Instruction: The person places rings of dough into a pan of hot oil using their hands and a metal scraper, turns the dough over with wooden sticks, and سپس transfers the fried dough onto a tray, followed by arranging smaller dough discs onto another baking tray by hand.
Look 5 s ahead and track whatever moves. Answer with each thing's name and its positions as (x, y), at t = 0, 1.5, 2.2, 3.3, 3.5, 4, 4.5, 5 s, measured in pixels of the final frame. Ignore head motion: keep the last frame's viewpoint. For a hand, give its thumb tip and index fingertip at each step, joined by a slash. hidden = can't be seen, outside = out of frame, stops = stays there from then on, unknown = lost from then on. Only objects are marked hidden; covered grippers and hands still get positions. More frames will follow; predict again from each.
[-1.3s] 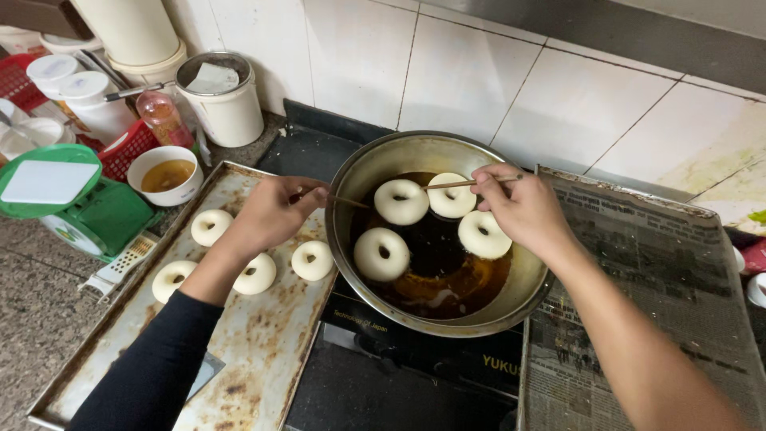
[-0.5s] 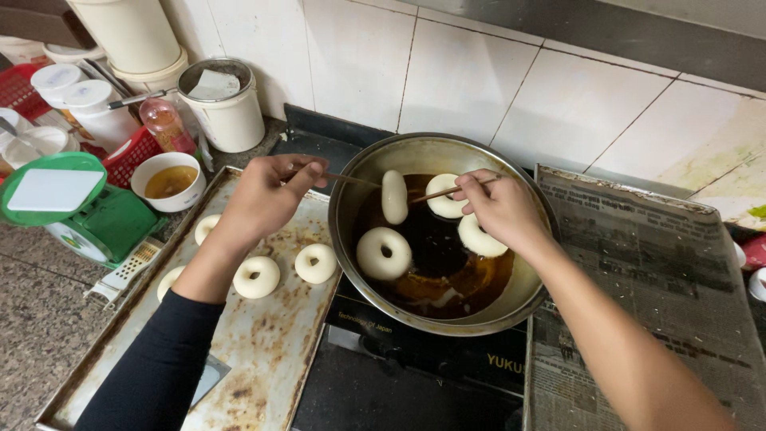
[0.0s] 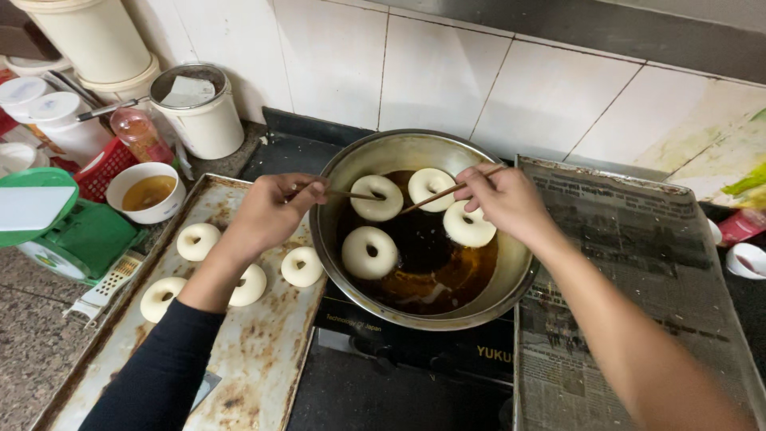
wooden stick: (341, 193) (391, 184) (400, 176) (430, 241) (429, 244) (433, 223) (446, 233) (370, 237)
wooden stick: (449, 192) (493, 180) (488, 192) (566, 246) (559, 252) (543, 249) (565, 252) (523, 268)
dough ring: (376, 198) (376, 218) stops
dough ring: (469, 223) (469, 223) (469, 223) (496, 262) (492, 264) (486, 254) stops
left hand: (317, 188)/(324, 184) (379, 174)/(379, 171) (387, 172)/(391, 171) (414, 233)/(416, 229) (416, 240)/(421, 235) (408, 214)/(414, 217) (427, 224)/(433, 222) (341, 218)/(346, 225)
right hand: (470, 172)/(459, 180) (503, 171)/(500, 179) (510, 174)/(499, 182) (587, 235)/(585, 251) (574, 242)/(584, 272) (566, 236)/(554, 246) (595, 237)/(578, 249) (546, 257)/(530, 257)

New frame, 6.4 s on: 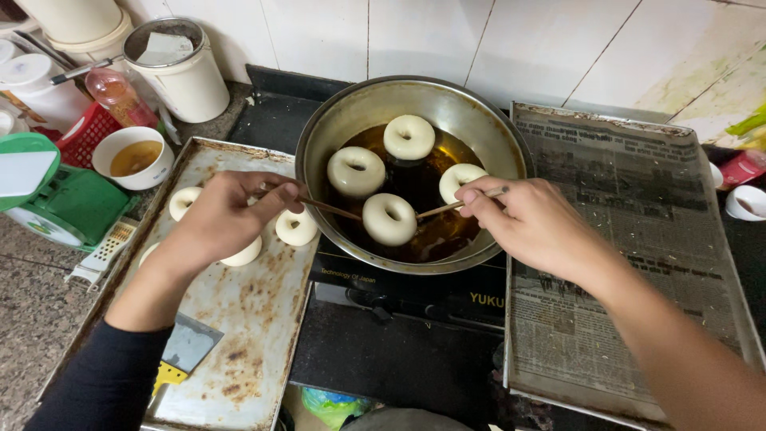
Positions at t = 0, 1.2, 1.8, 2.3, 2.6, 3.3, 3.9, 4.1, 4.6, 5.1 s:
wooden stick: (318, 205) (342, 173) (322, 141) (352, 136) (389, 150) (645, 359) (659, 421) (650, 407) hidden hidden
wooden stick: (457, 205) (504, 191) (515, 156) (539, 141) (504, 154) (719, 311) (651, 401) (641, 394) hidden hidden
dough ring: (389, 219) (412, 228) stops
left hand: (295, 194)/(303, 193) (316, 168)/(327, 165) (293, 143)/(298, 131) (337, 169)/(342, 150) (368, 187)/(370, 165) (610, 428)/(628, 401) outside outside outside outside
right hand: (469, 201)/(466, 208) (530, 182)/(515, 186) (531, 151)/(514, 144) (548, 137)/(529, 125) (519, 173)/(505, 162) (701, 391)/(696, 346) outside outside outside outside

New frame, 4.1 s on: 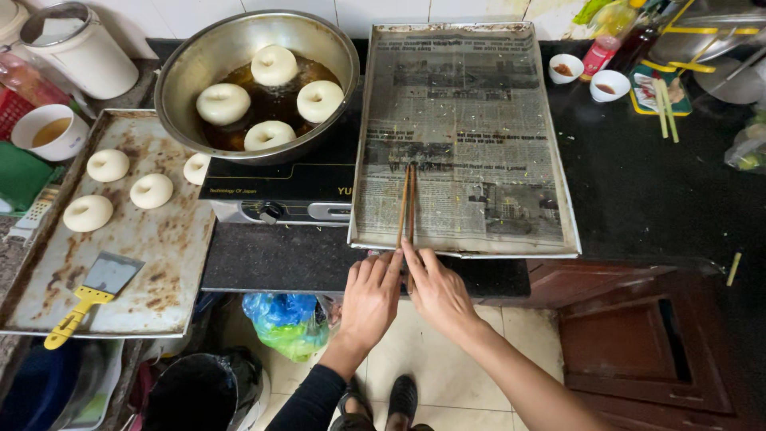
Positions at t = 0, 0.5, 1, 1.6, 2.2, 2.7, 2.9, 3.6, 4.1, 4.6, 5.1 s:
left hand: (396, 281)/(397, 248) (324, 273)/(307, 235) outside outside outside outside outside outside outside outside outside
right hand: (411, 279)/(406, 238) (364, 225)/(372, 186) outside outside outside outside outside outside outside outside outside

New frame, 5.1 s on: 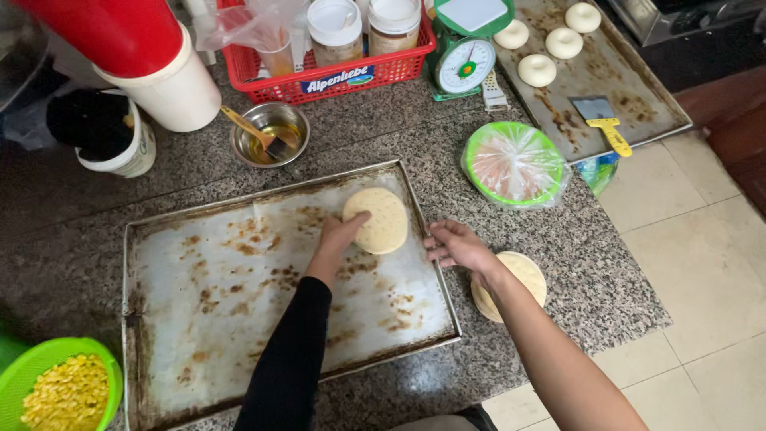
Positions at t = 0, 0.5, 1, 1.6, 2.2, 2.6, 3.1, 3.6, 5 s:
flat dough disc: hidden hidden (378, 239) (379, 203) (383, 195) stops
flat dough disc: hidden hidden (391, 242) (435, 240) (394, 250) (324, 220) (328, 214) (330, 208) (324, 204)
flat dough disc: hidden hidden (399, 248) (452, 264) (418, 273) (398, 245) (406, 251) (404, 252) (262, 226)
flat dough disc: (376, 220) (392, 229) (406, 251) (463, 277) (428, 282) (411, 261) (417, 265) (415, 265) (383, 253)
left hand: (368, 215)/(358, 221) (392, 247)/(357, 211) (375, 263)/(369, 239) (361, 206)/(355, 194) (357, 245)/(359, 240) (294, 228)/(288, 219) (304, 226)/(285, 211) (332, 237)/(332, 207) (232, 236)/(228, 231)
right hand: (434, 228)/(428, 230) (407, 221)/(415, 210) (380, 244)/(397, 213) (456, 237)/(458, 223) (415, 243)/(411, 227) (397, 229)/(397, 220) (404, 231)/(403, 225) (405, 230)/(402, 225) (373, 234)/(368, 228)

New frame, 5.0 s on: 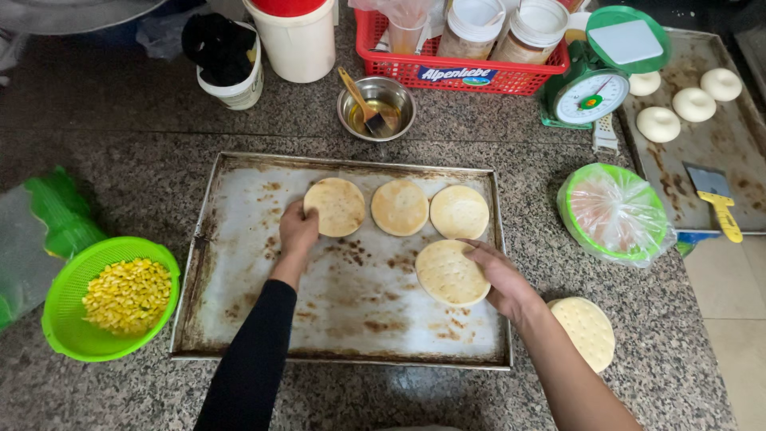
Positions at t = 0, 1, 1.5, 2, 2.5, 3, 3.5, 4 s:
flat dough disc: (452, 272) (395, 259) (267, 201) (269, 199) (285, 201) stops
flat dough disc: (583, 333) (583, 333) (583, 333) (583, 333) (583, 333) (586, 330) (607, 334) (534, 306)
left hand: (314, 210)/(309, 203) (358, 246)/(351, 224) (239, 205)/(231, 196) (283, 232)/(277, 207) (411, 261)/(410, 237) (615, 383)/(612, 348) (664, 391)/(627, 335) (532, 316)/(529, 303)
right hand: (465, 253)/(457, 244) (409, 245)/(403, 231) (391, 230)/(382, 222) (419, 230)/(408, 225) (588, 277)/(590, 269) (617, 325)/(612, 321) (651, 344)/(637, 304) (642, 338)/(635, 305)

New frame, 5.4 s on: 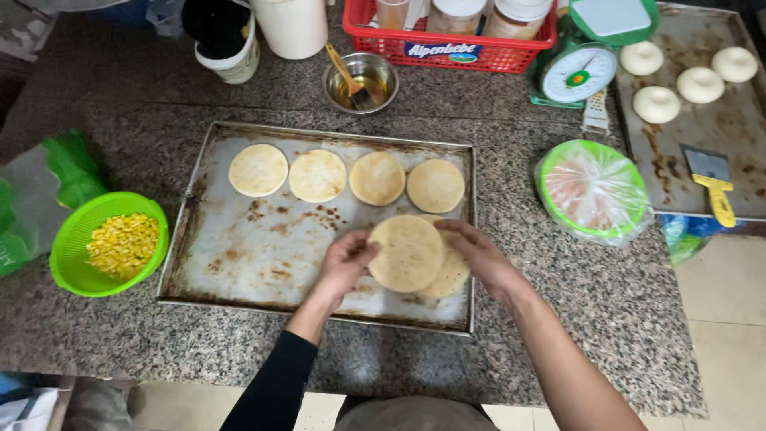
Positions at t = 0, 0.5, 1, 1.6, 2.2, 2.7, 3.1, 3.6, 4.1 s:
flat dough disc: (405, 253) (363, 237) (366, 233) (357, 233) stops
flat dough disc: hidden (440, 242) (434, 241) (417, 236) (408, 238) (319, 223) (291, 230) (279, 232) (281, 232)
flat dough disc: hidden (448, 240) (441, 240) (425, 238) (420, 245) (436, 228) (413, 233) (394, 236) (362, 242)
left hand: (377, 244)/(379, 235) (339, 228)/(337, 221) (364, 264)/(363, 232) (425, 258)/(419, 211) (408, 262)/(410, 214) (298, 215)/(294, 200) (269, 224)/(266, 212) (301, 262)/(291, 232) (301, 258)/(294, 231)
right hand: (449, 240)/(437, 228) (467, 228)/(459, 213) (448, 226)/(446, 204) (419, 245)/(434, 198) (426, 257)/(430, 203) (458, 216)/(453, 208) (432, 216)/(425, 213) (410, 220)/(406, 215) (378, 225)/(374, 221)

